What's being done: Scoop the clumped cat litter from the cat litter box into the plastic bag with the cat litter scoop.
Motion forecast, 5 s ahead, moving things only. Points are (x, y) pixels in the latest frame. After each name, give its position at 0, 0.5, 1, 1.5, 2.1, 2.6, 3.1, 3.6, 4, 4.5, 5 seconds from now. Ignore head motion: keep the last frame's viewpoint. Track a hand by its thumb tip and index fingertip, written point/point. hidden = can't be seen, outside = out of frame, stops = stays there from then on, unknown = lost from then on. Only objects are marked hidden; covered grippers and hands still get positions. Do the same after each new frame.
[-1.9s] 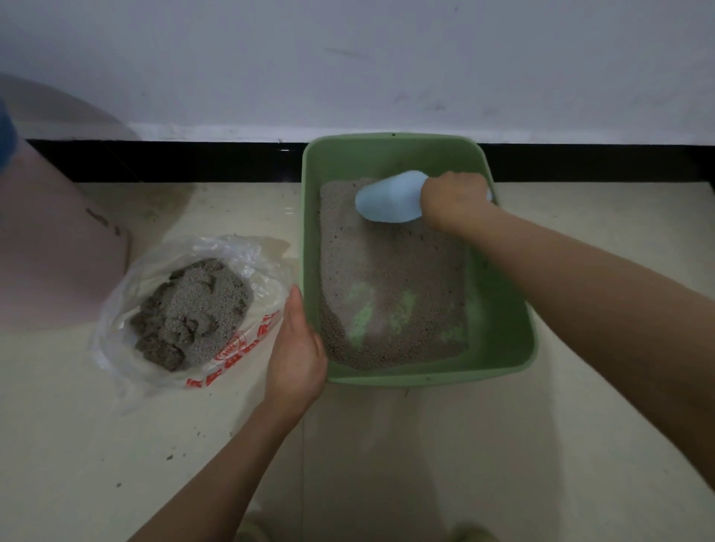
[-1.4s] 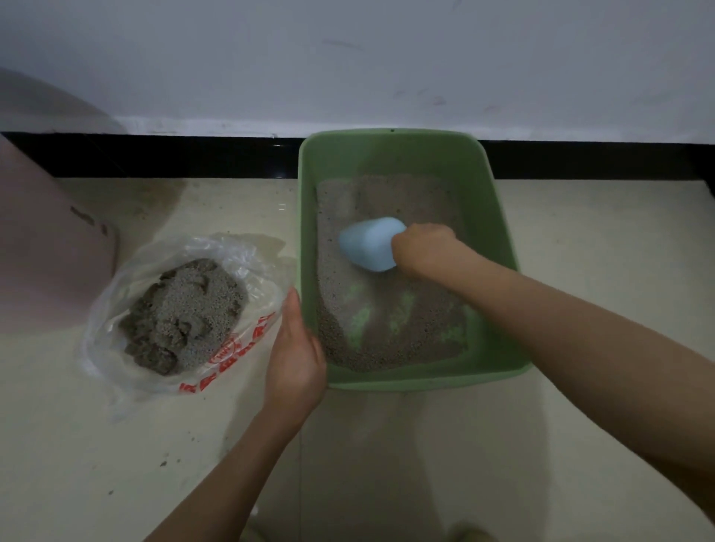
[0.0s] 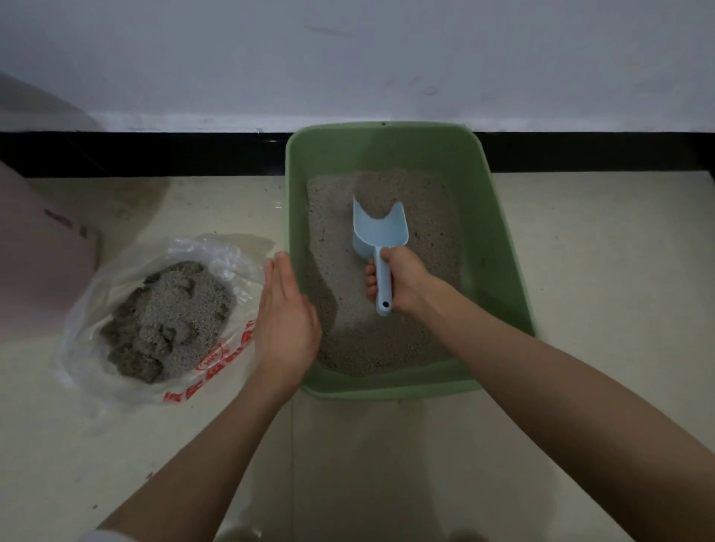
light blue litter scoop: (381, 238) (380, 227) (436, 226) (448, 284) (421, 234) (422, 215) (433, 218) (322, 240) (187, 332) (149, 281) (171, 278)
clear plastic bag with red print: (168, 323) (168, 323) (168, 323) (168, 323) (168, 323) (168, 323) (168, 323) (168, 323) (168, 323) (153, 331) (157, 332)
left hand: (299, 295)/(277, 252) (297, 298)/(279, 254) (295, 296)/(278, 254) (297, 297)/(278, 257) (298, 296)/(280, 256) (299, 296)/(280, 259) (286, 307)/(275, 251) (168, 363)/(172, 332) (82, 353)/(56, 342) (58, 351)/(65, 353) (56, 350)/(63, 348)
right hand: (381, 260)/(369, 263) (381, 245)/(369, 253) (444, 256)/(436, 268) (465, 301)/(462, 310) (432, 248)/(422, 252) (428, 241)/(418, 244) (445, 242)/(432, 259) (356, 262)/(350, 295) (220, 320)/(225, 349) (185, 275)/(185, 277) (205, 276)/(215, 268)

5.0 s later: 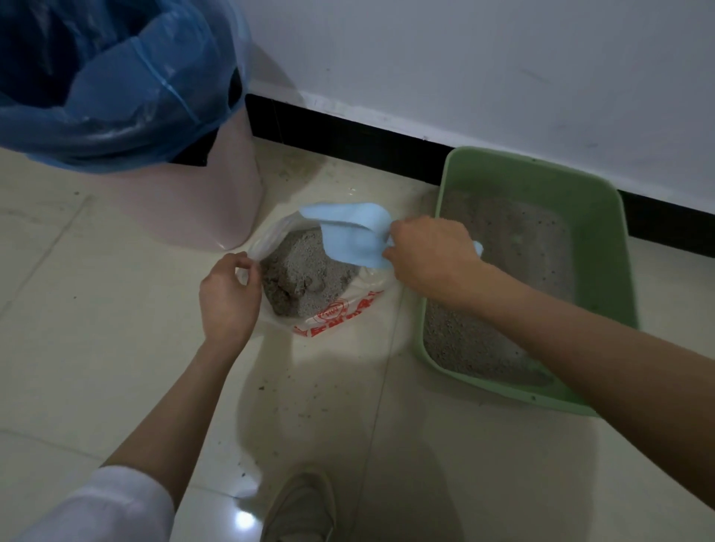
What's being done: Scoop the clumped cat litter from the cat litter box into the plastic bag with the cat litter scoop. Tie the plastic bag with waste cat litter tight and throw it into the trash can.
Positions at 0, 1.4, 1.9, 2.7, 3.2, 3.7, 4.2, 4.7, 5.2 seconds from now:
light blue litter scoop: (360, 234) (647, 358) (656, 346) stops
clear plastic bag with red print: (315, 274) (362, 277) (362, 277) (311, 272) (316, 252) (324, 247) (344, 271) (348, 284) (347, 283)
left hand: (250, 262)/(250, 263) (450, 305)/(439, 259) (358, 290)/(358, 257) (270, 299)/(255, 283) (259, 232)/(240, 248) (195, 99)/(150, 39) (267, 146)/(214, 88) (315, 255)/(276, 212) (336, 216)/(349, 195)
right hand: (392, 239)/(393, 236) (658, 374)/(676, 372) (507, 318)/(501, 281) (380, 246)/(379, 258) (372, 145)/(382, 162) (401, 82)/(402, 99) (417, 135)/(426, 148) (382, 188)/(420, 170) (362, 193)/(352, 213)

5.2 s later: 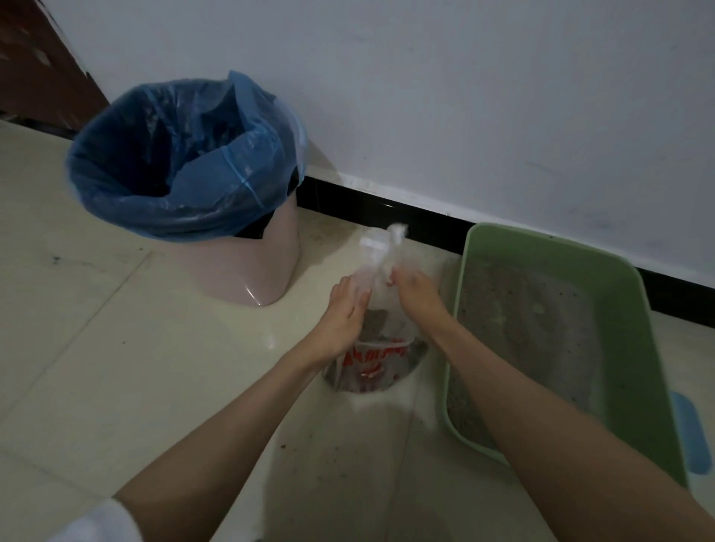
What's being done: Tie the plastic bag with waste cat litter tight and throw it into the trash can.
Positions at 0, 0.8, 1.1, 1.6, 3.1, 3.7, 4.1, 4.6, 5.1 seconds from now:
clear plastic bag with red print: (375, 346) (361, 358) (362, 365) (362, 373) (357, 370) (351, 381) (335, 351) (323, 354) (319, 351)
left hand: (369, 285)/(380, 266) (313, 264)/(320, 259) (328, 274)/(341, 278) (347, 286)/(348, 306) (348, 291)/(355, 289) (271, 349)/(255, 344) (250, 300)/(240, 296) (226, 335)/(217, 330) (343, 279)/(348, 262)
right hand: (392, 265)/(382, 282) (396, 293)/(401, 289) (408, 289)/(407, 304) (365, 289)/(368, 294) (370, 291)/(365, 286) (409, 329)/(419, 330) (431, 284)/(444, 281) (424, 321)/(428, 315) (346, 247)/(337, 250)

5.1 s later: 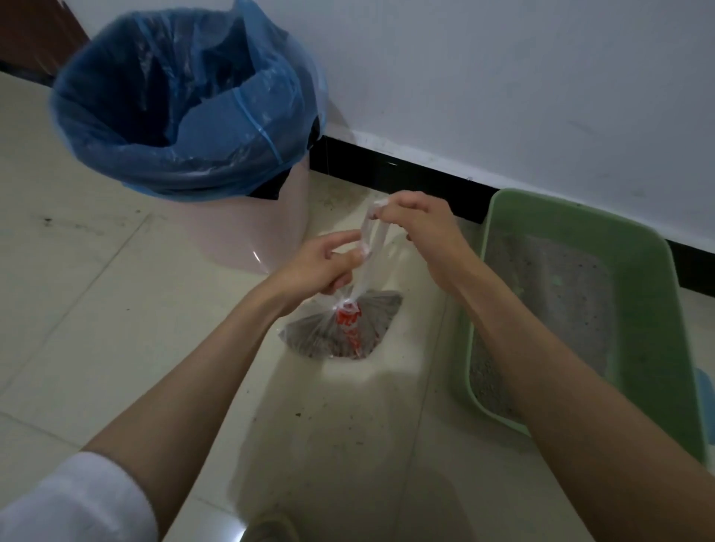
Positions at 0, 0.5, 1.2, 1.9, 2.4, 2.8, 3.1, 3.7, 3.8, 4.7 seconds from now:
clear plastic bag with red print: (344, 322) (335, 324) (333, 327) (358, 337) (360, 337) (353, 341) (363, 342) (359, 346) (358, 344) (358, 338)
left hand: (368, 246)/(372, 227) (340, 217)/(345, 237) (285, 277)/(293, 277) (359, 321)/(361, 311) (365, 313)/(363, 313) (369, 312)/(362, 317) (372, 316)/(363, 322) (363, 320)/(361, 327) (359, 317)/(360, 331) (337, 307)/(340, 314)
right hand: (374, 210)/(365, 213) (352, 306)/(342, 284) (355, 277)/(347, 304) (371, 321)/(363, 319) (372, 312)/(380, 309) (373, 298)/(372, 295) (366, 312)/(372, 315) (370, 313)/(367, 308) (365, 318)/(360, 307) (394, 314)/(410, 314)

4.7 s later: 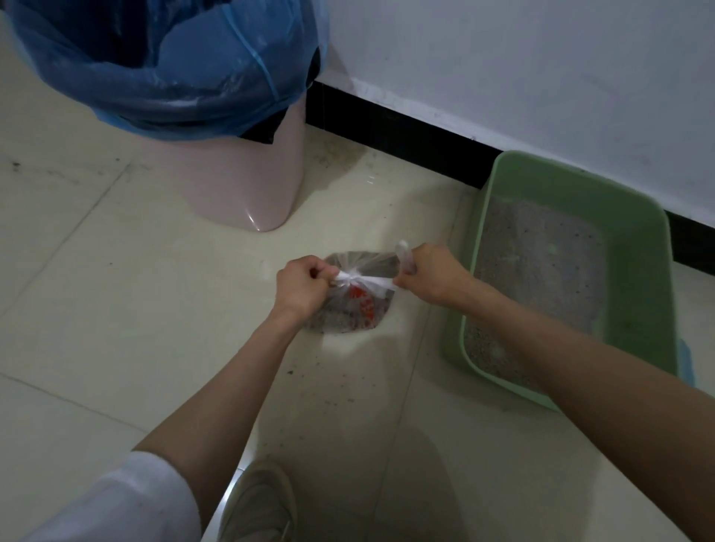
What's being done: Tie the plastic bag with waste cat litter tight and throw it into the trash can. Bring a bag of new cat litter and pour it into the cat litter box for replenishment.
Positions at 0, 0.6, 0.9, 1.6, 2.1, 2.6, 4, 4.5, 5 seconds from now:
clear plastic bag with red print: (353, 297) (370, 294) (353, 275) outside (183, 54) (216, 68) (216, 68) hidden hidden
left hand: (332, 266)/(335, 273) (359, 275)/(359, 269) (357, 227)/(365, 221) outside outside/(160, 14) outside unknown
right hand: (391, 274)/(407, 275) (414, 233)/(424, 237) (433, 168)/(438, 107) (242, 69)/(244, 23) (241, 74)/(251, 47) (268, 49)/(267, 0) unknown

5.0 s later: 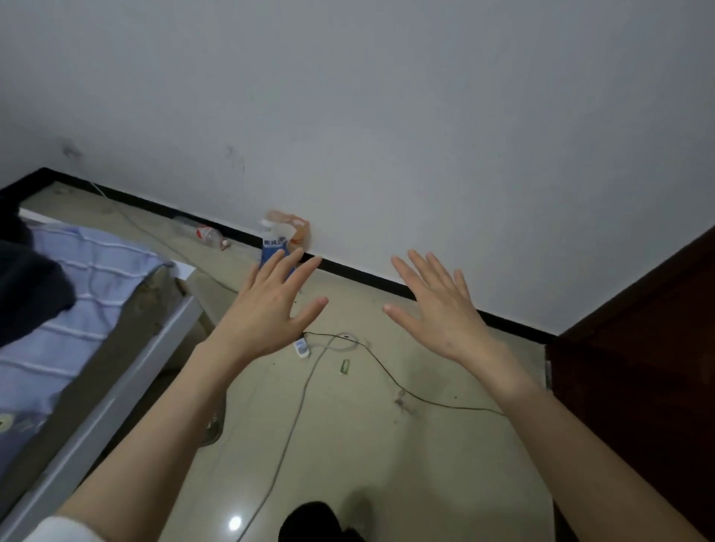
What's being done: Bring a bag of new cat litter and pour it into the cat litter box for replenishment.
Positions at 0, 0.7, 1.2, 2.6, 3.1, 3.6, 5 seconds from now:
blue and orange cat litter bag: (283, 238) (283, 238) (283, 238) (270, 240) (272, 219) (322, 207) outside
left hand: (326, 298)/(318, 250) (275, 175)/(265, 166) (275, 199)/(265, 195) (252, 236)/(253, 234) (235, 196)/(240, 194) (295, 162)/(298, 161) outside
right hand: (385, 302)/(395, 252) (311, 177)/(312, 161) (304, 185)/(303, 179) (283, 213)/(282, 214) (293, 179)/(290, 182) (363, 183)/(352, 184) outside

